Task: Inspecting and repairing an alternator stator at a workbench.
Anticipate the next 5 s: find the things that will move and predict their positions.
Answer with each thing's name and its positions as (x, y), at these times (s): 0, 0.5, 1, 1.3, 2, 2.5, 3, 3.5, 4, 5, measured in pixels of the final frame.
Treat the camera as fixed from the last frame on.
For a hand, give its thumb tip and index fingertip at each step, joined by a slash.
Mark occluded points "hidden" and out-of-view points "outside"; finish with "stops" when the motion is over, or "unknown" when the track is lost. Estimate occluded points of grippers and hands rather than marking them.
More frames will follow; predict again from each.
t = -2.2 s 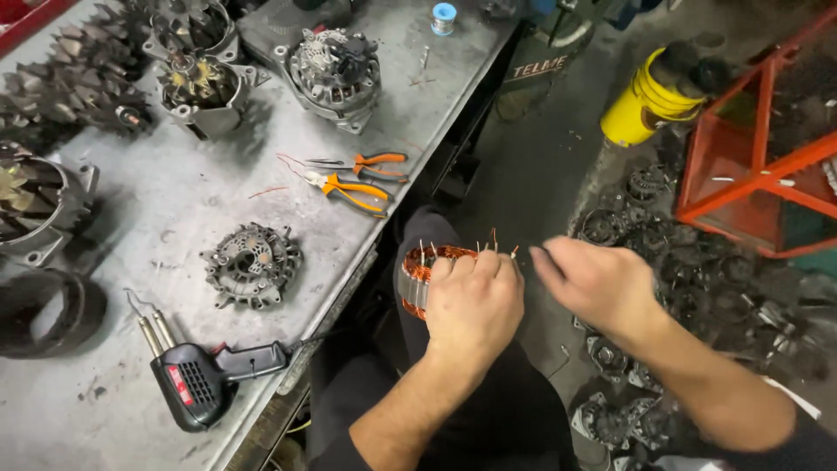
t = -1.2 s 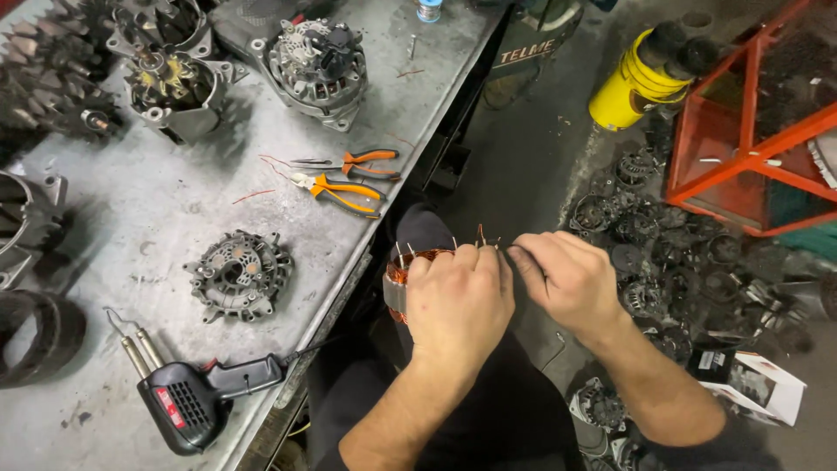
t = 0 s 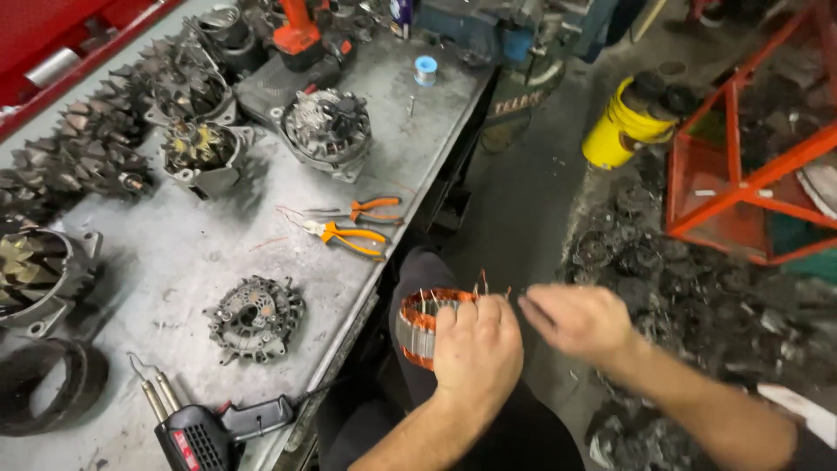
small dark scraping knife: (536, 309) (533, 306) (543, 299) (551, 295) (535, 295) (538, 296) (548, 306) (544, 291) (543, 297) (550, 294)

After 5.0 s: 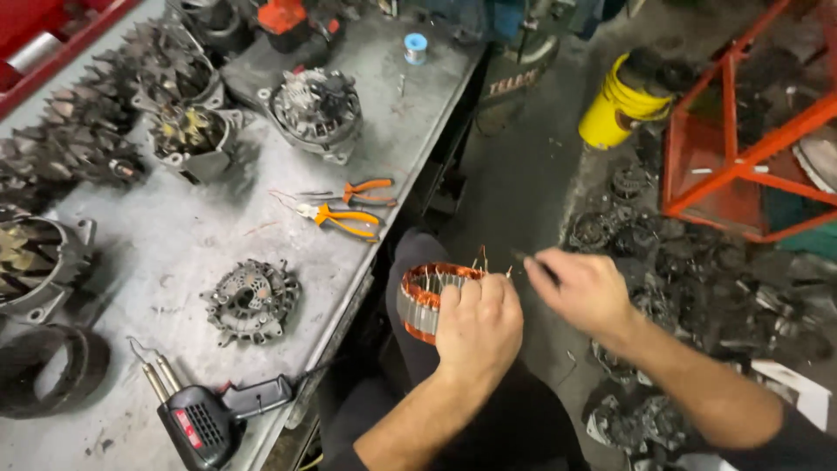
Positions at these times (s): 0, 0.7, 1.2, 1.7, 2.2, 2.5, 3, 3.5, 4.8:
copper-wound alternator stator: (442, 304) (442, 305) (430, 286) (406, 303) (409, 298) (442, 296) (442, 308) (434, 322) (440, 320)
small dark scraping knife: (541, 268) (541, 263) (492, 287) (446, 288) (449, 285) (468, 295) (503, 313) (472, 371) (482, 269)
left hand: (500, 286)/(494, 283) (498, 285)/(491, 281) (442, 258)/(440, 251) (411, 275)/(419, 258) (426, 262)/(420, 250) (433, 268)/(418, 251) (418, 273)/(420, 276) (405, 271)/(407, 262) (417, 276)/(420, 267)
right hand: (529, 264)/(536, 268) (528, 266)/(535, 272) (458, 318)/(483, 271) (422, 289)/(426, 262) (422, 293)/(434, 261) (436, 306)/(462, 264) (455, 350)/(481, 273) (429, 377)/(459, 335) (461, 275)/(458, 271)

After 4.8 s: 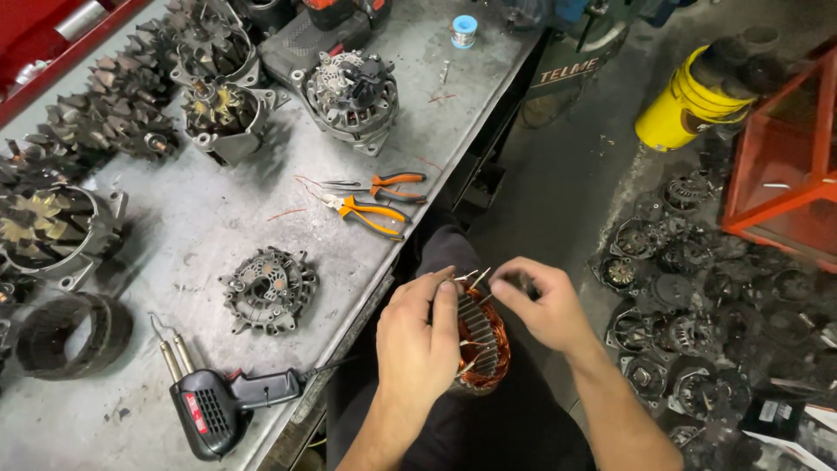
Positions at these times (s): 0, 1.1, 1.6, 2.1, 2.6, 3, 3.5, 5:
copper-wound alternator stator: (471, 343) (484, 345) (481, 345) (490, 348) (495, 342) stops
left hand: (451, 292)/(455, 281) (487, 292)/(486, 278) (487, 285)/(490, 273) (488, 287)/(484, 273) (489, 291)/(487, 279) (489, 291)/(487, 280) (488, 288)/(487, 279) (477, 283)/(471, 273)
right hand: (497, 288)/(494, 283) (521, 294)/(511, 269) (519, 279)/(527, 279) (530, 274)/(555, 296) (529, 275)/(551, 296) (536, 268)/(557, 289) (534, 274)/(554, 294) (509, 386)/(524, 342)

